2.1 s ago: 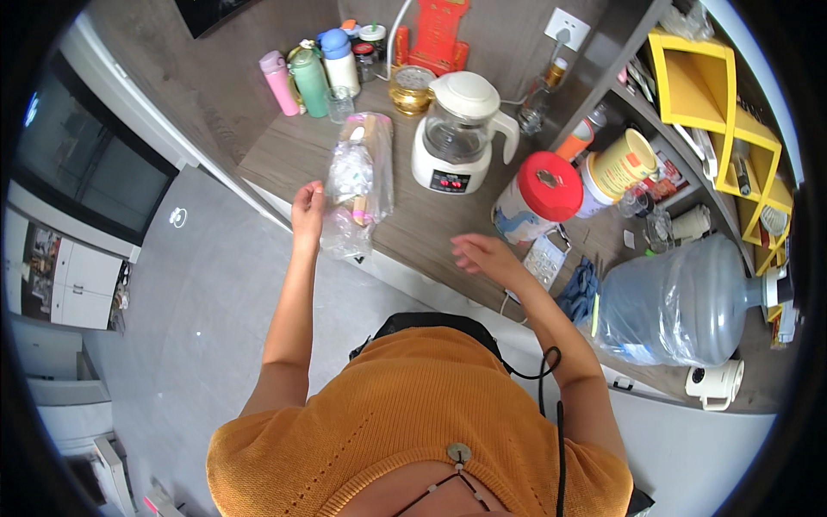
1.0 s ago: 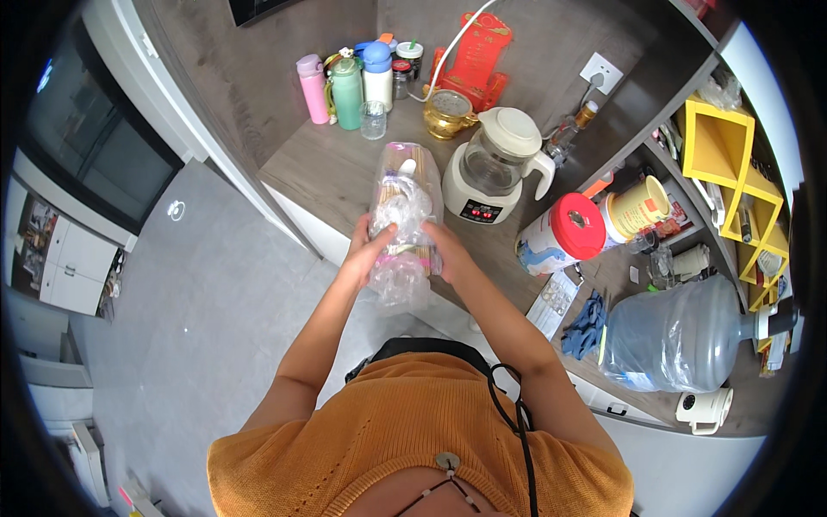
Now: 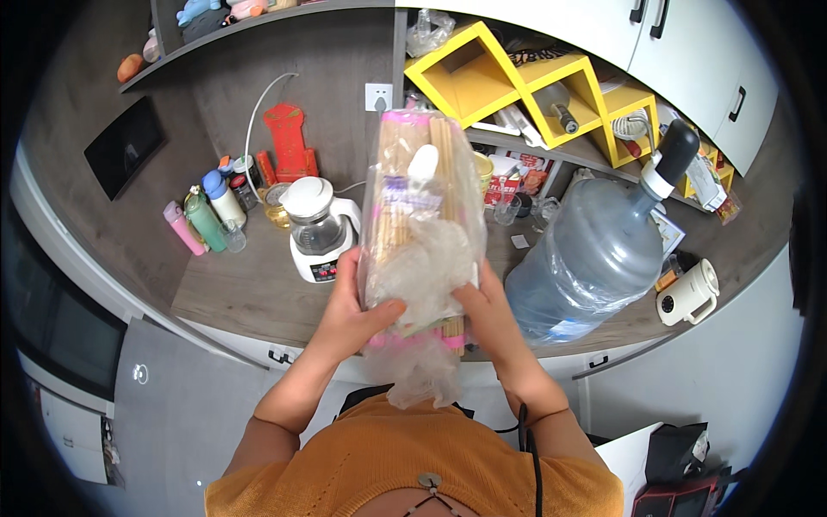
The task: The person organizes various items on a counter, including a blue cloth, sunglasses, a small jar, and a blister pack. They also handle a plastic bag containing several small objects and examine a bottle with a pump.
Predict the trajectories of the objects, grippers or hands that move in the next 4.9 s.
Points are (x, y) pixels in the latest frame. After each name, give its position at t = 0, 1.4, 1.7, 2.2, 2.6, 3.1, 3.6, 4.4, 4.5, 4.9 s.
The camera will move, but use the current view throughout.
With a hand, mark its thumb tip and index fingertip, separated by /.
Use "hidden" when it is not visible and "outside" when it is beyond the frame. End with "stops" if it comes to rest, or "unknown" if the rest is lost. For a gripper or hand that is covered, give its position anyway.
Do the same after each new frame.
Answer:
large clear bag of bamboo skewers: (421, 246) (485, 160) (486, 154) (485, 136) (488, 132) (471, 108) (472, 92) (457, 89) (460, 89) (461, 84)
small clear bag with green packet: (425, 269) (484, 151) (487, 116) (483, 75) (483, 74) (478, 60) (475, 56) (354, 128) (363, 127) (372, 131)
left hand: (402, 305)/(376, 250) (475, 174)/(449, 151) (472, 121)/(449, 118) (468, 86)/(469, 88) (465, 85)/(469, 90) (450, 81)/(440, 81) (463, 78)/(456, 38) (311, 111)/(323, 93) (319, 106)/(338, 91) (339, 112)/(352, 101)
right hand: (451, 280)/(448, 243) (514, 164)/(506, 147) (515, 114)/(498, 111) (540, 100)/(506, 98) (481, 182)/(478, 164) (479, 138)/(479, 122) (476, 123)/(474, 106) (462, 135)/(464, 116) (465, 132)/(470, 109) (458, 125)/(467, 101)

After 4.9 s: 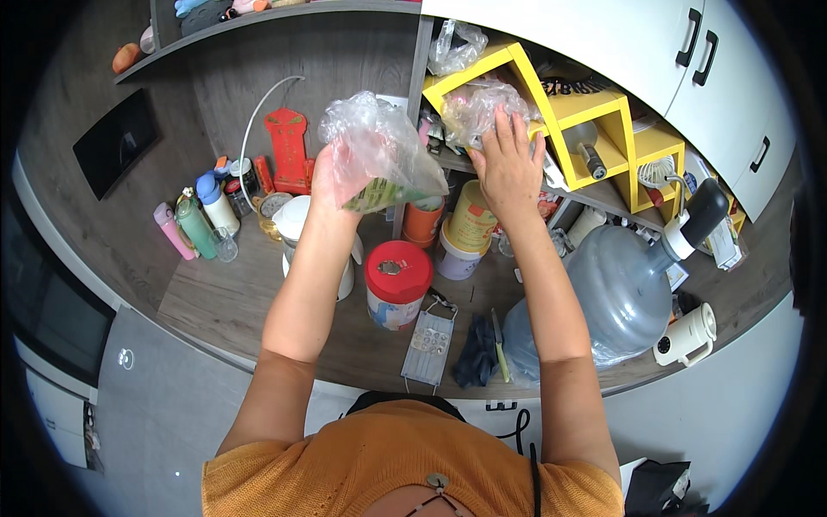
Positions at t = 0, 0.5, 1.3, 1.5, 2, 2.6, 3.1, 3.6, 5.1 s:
large clear bag of bamboo skewers: (483, 110) (492, 114) (492, 114) (492, 114) (486, 104) (500, 112) (492, 122) stops
small clear bag with green packet: (379, 155) (389, 168) (489, 192) (535, 181) (533, 188) (545, 172) (523, 107) (501, 97) (495, 97)
left hand: (343, 130)/(359, 119) (354, 130)/(380, 117) (475, 189)/(487, 177) (450, 155)/(460, 130) (492, 153)/(504, 147) (481, 102)/(477, 92) (485, 102)/(501, 78) (477, 119)/(490, 78) (470, 132)/(482, 104)
right hand: (474, 155)/(487, 130) (465, 218)/(483, 174) (505, 228)/(515, 215) (541, 208)/(558, 205) (538, 210)/(557, 200) (546, 199)/(563, 189) (525, 143)/(541, 132) (517, 128)/(520, 110) (512, 141)/(522, 110)

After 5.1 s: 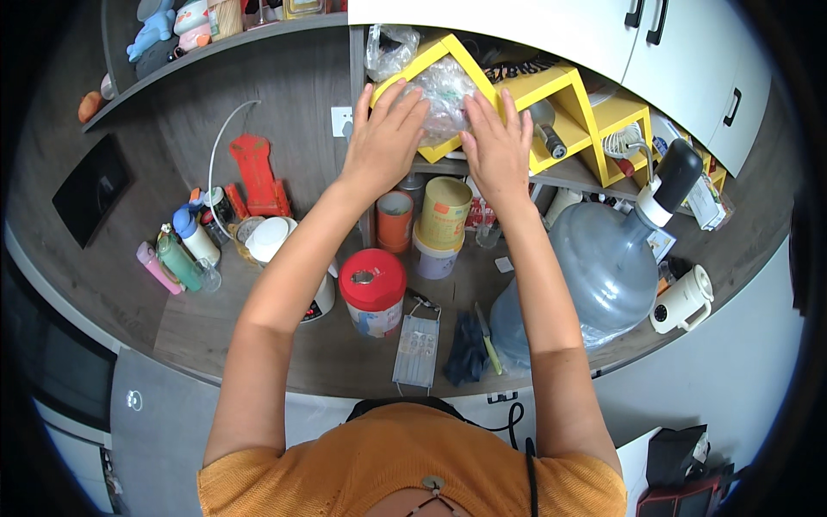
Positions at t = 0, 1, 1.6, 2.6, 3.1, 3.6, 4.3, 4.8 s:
light blue face mask: (416, 352) (416, 352) (414, 366) (395, 368) (404, 365) stops
silver pill blister pack: (417, 343) (417, 343) (416, 348) (394, 358) (402, 357) stops
black and silver corkscrew: (421, 300) (421, 300) (421, 300) (420, 302) (467, 288) (488, 248) (396, 163) (389, 133)
left hand: (419, 132)/(427, 103) (393, 353)/(392, 343) (411, 359)/(410, 355) (382, 365)/(382, 362) (385, 360)/(385, 351) (383, 360)/(384, 347) (380, 347)/(383, 337) (382, 346)/(386, 337)
right hand: (464, 135)/(469, 102) (437, 350)/(439, 338) (425, 356)/(430, 353) (434, 318)/(443, 313) (481, 307)/(475, 309) (497, 282)/(494, 275) (414, 190)/(410, 193) (406, 161)/(403, 147)

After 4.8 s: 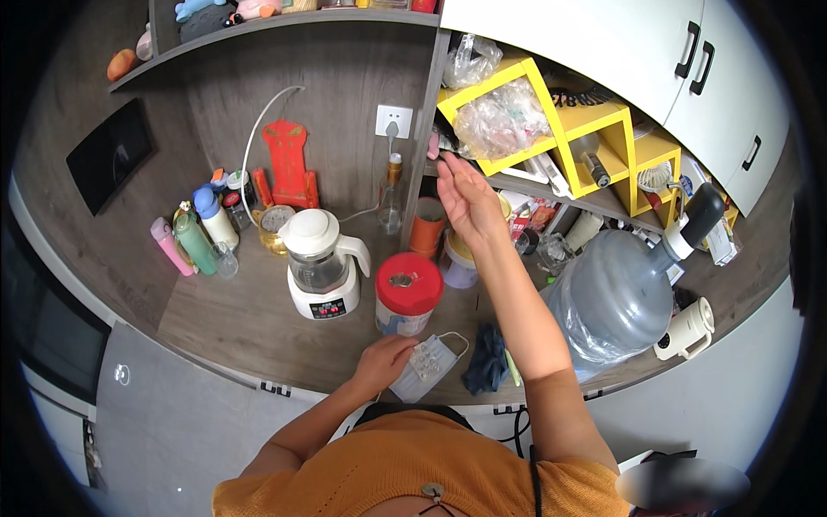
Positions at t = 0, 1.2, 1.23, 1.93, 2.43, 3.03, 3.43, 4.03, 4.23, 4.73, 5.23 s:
left hand: (410, 350)/(414, 341) (401, 387)/(402, 379) (399, 387)/(401, 379) (383, 380)/(385, 374) (389, 373)/(391, 365) (380, 366)/(383, 359) (379, 365)/(381, 357) (380, 366)/(382, 359) (379, 367)/(381, 360) (379, 368)/(381, 360) (389, 380)/(386, 369)
right hand: (460, 170)/(456, 155) (477, 304)/(482, 301) (476, 304)/(483, 300) (478, 299)/(481, 296) (490, 274)/(501, 245) (478, 194)/(478, 181) (467, 182)/(469, 175) (464, 184)/(465, 179) (465, 182)/(465, 175) (475, 227)/(473, 216) (444, 359)/(450, 352)

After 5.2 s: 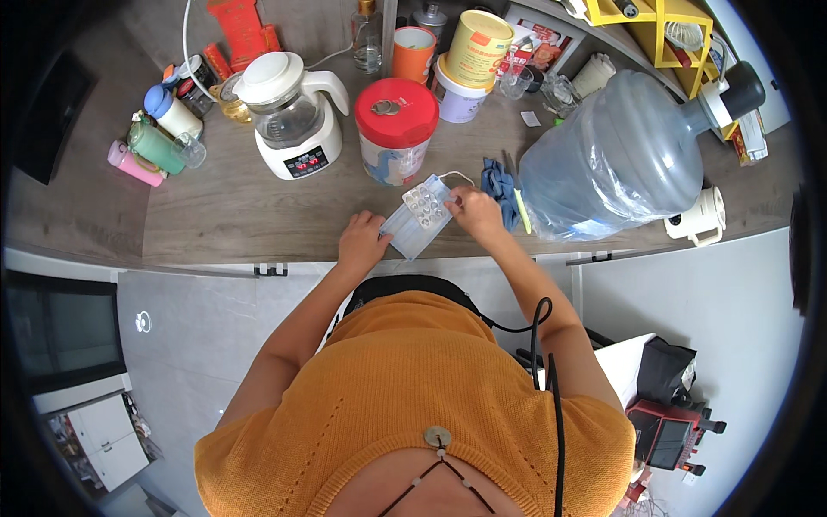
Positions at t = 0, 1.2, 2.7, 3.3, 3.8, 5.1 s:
light blue face mask: (417, 220) (319, 216) (235, 208) stops
silver pill blister pack: (424, 206) (421, 216) (364, 211) stops
knife with pale green handle: (517, 193) (517, 193) (459, 171) (380, 182) (390, 213) (390, 213)
blue cloth: (499, 191) (499, 191) (499, 191) (499, 191) (499, 191) (507, 156)
left hand: (387, 237)/(382, 223) (278, 217)/(276, 215) (399, 226)/(403, 220) (365, 231)/(369, 226) (347, 231)/(349, 227) (456, 185)/(461, 176)
right hand: (446, 206)/(452, 198) (434, 217)/(438, 222) (470, 208)/(478, 188) (406, 214)/(413, 187) (422, 203)/(426, 194) (548, 154)/(549, 132)

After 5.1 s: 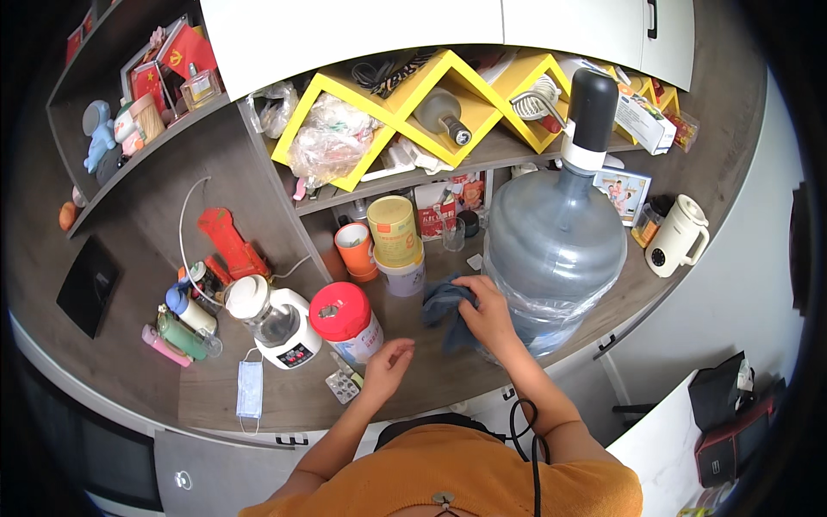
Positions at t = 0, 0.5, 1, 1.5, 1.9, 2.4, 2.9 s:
frosted glass bottle with dark cap: (442, 115) (442, 115) (444, 117) (439, 112) (448, 118) (458, 134) (473, 158)
left hand: (406, 352)/(410, 344) (397, 261)/(398, 254) (412, 163)/(418, 159) (421, 159)/(429, 157) (419, 159)/(425, 155) (430, 156)/(432, 148) (447, 162)/(455, 158)
right hand: (465, 301)/(459, 283) (460, 235)/(456, 221) (482, 121)/(457, 135) (454, 115)/(449, 127) (470, 124)/(465, 134) (499, 148)/(489, 158) (530, 203)/(522, 208)

